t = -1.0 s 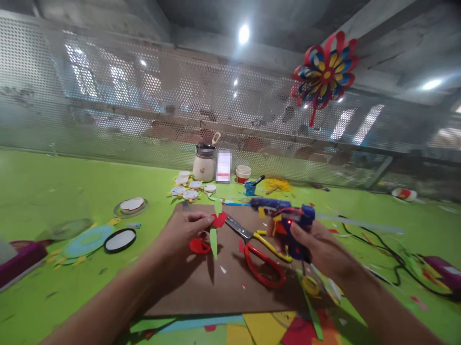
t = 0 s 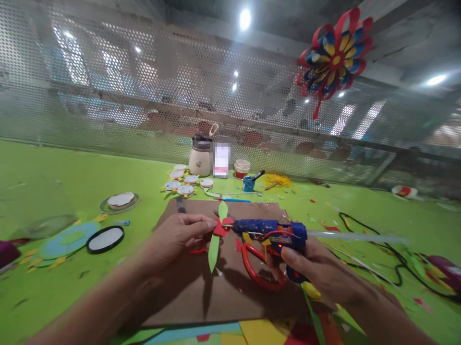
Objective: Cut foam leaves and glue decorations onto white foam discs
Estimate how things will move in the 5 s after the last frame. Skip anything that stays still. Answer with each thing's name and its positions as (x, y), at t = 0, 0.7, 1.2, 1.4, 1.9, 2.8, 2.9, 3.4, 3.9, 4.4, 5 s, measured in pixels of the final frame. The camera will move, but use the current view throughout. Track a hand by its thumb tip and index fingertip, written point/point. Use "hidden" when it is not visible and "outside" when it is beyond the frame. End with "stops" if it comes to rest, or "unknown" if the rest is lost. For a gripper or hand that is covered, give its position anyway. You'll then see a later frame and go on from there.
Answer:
blue hot glue gun: (277, 234) (280, 240) (278, 250) (278, 248) (271, 266) (272, 269) (273, 269) (278, 258) (279, 247) (274, 258) (276, 251)
right hand: (277, 250)/(273, 273) (283, 260)/(274, 275) (281, 269)/(263, 266) (282, 269)/(263, 265) (272, 293)/(256, 257) (274, 301)/(259, 263) (274, 298)/(260, 260) (280, 297)/(270, 265) (282, 276)/(278, 274) (273, 291)/(267, 272) (272, 281)/(267, 264)

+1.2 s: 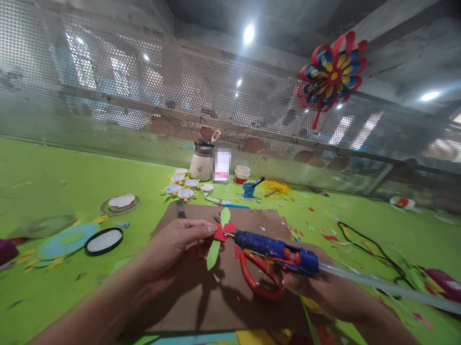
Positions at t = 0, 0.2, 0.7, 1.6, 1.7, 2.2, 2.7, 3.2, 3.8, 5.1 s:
blue hot glue gun: (279, 253) (280, 252) (273, 270) (274, 274) (275, 274) (280, 262) (281, 252) (276, 263) (276, 257) (275, 229)
right hand: (280, 276)/(263, 272) (282, 276)/(263, 271) (272, 300)/(257, 263) (273, 309)/(259, 269) (273, 306)/(260, 266) (279, 304)/(270, 271) (282, 282)/(278, 281) (273, 297)/(267, 278) (271, 288)/(267, 271) (276, 246)/(270, 225)

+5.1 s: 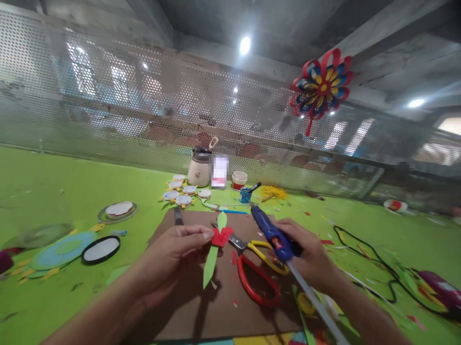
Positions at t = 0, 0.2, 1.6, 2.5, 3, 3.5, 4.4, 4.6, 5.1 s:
green foam leaf shape: (214, 250) (216, 245) (229, 260) (228, 250) (228, 250) (227, 253) (235, 265) stops
red foam petal cutout: (221, 237) (221, 233) (217, 231) (224, 237) (225, 237) (226, 239) (230, 251) stops
blue hot glue gun: (272, 235) (272, 224) stops
left hand: (217, 236)/(217, 238) (220, 233)/(220, 242) (218, 229)/(216, 238) (228, 238)/(227, 244) (229, 238)/(228, 244) (228, 240)/(225, 250) (236, 247)/(234, 260) (237, 247)/(234, 261) (241, 252)/(235, 261)
right hand: (272, 251)/(266, 231) (272, 233)/(267, 223) (225, 254)/(231, 262) (228, 248)/(233, 262) (227, 247)/(234, 262) (228, 245)/(233, 264) (230, 244)/(236, 248) (231, 243)/(236, 249) (233, 243)/(239, 252)

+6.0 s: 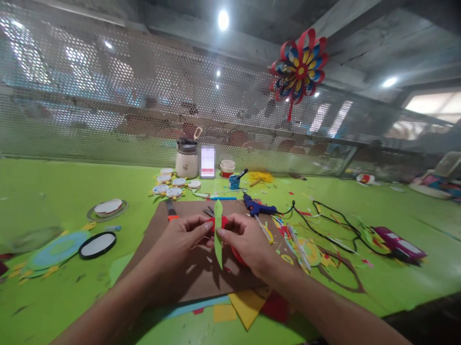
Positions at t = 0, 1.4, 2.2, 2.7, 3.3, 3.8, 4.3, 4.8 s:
red foam petal cutout: (217, 223) (221, 239) (217, 234) (218, 231) (215, 229) (217, 230) stops
left hand: (219, 222)/(216, 230) (224, 236)/(222, 236) (216, 224)/(217, 231) (220, 231)/(217, 235) (224, 235)/(216, 234) (211, 220)/(215, 233) (221, 235)/(214, 237) (216, 230)/(213, 235)
right hand: (216, 233)/(217, 230) (224, 237)/(228, 240) (219, 231)/(223, 234) (219, 230)/(224, 235) (218, 229)/(222, 236) (221, 226)/(223, 234) (219, 228)/(222, 238) (218, 229)/(224, 237)

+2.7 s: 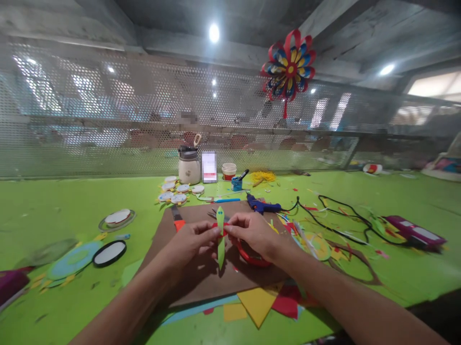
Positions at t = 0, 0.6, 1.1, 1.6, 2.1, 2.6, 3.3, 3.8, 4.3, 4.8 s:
green foam leaf shape: (221, 239) (219, 236) (221, 236) (220, 240) (223, 236) (228, 230) (226, 239) (223, 245) (220, 255) (228, 254)
red foam petal cutout: (222, 230) (218, 228) (221, 229) (220, 232) (223, 232) (228, 225) (224, 234) (220, 240) (217, 251) (223, 247)
white foam disc: (118, 217) (118, 217) (118, 217) (118, 217) (118, 217) (118, 217) (118, 217) (118, 210) (160, 191) (182, 200)
red-rimmed white paper cup base: (119, 221) (119, 221) (119, 221) (119, 221) (119, 221) (119, 221) (119, 221) (118, 215) (161, 194) (180, 203)
left hand: (224, 229)/(221, 234) (227, 232)/(220, 233) (214, 220)/(219, 232) (225, 234)/(218, 236) (219, 228)/(217, 234) (201, 214)/(196, 221) (125, 219)/(121, 215) (128, 212)/(119, 215) (159, 203)/(153, 206) (185, 219)/(189, 195)
right hand: (223, 229)/(228, 233) (221, 227)/(226, 235) (223, 224)/(227, 233) (221, 226)/(226, 236) (221, 227)/(228, 235) (229, 219)/(234, 226) (223, 232)/(232, 238) (222, 237)/(227, 242) (224, 248)/(226, 256) (230, 245)/(229, 249)

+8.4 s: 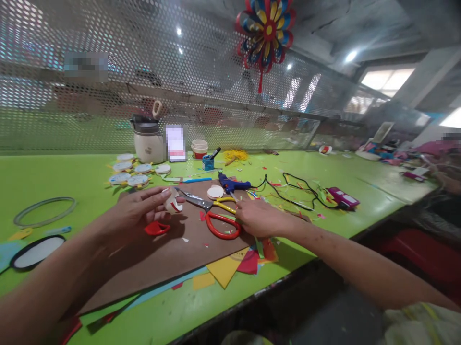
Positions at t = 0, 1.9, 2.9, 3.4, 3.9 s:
green foam leaf shape: hidden hidden (241, 204) (209, 209) (199, 211)
red-rimmed white paper cup base: (172, 201) (157, 192) (167, 195) (168, 199) (171, 201)
left hand: (175, 198)/(178, 194) (157, 186)/(158, 175) (164, 199)/(168, 180) (174, 208)/(176, 185) (182, 227)/(185, 195)
right hand: (245, 221)/(244, 223) (253, 231)/(252, 229) (258, 209)/(254, 205) (224, 201)/(223, 200) (210, 201)/(211, 196)

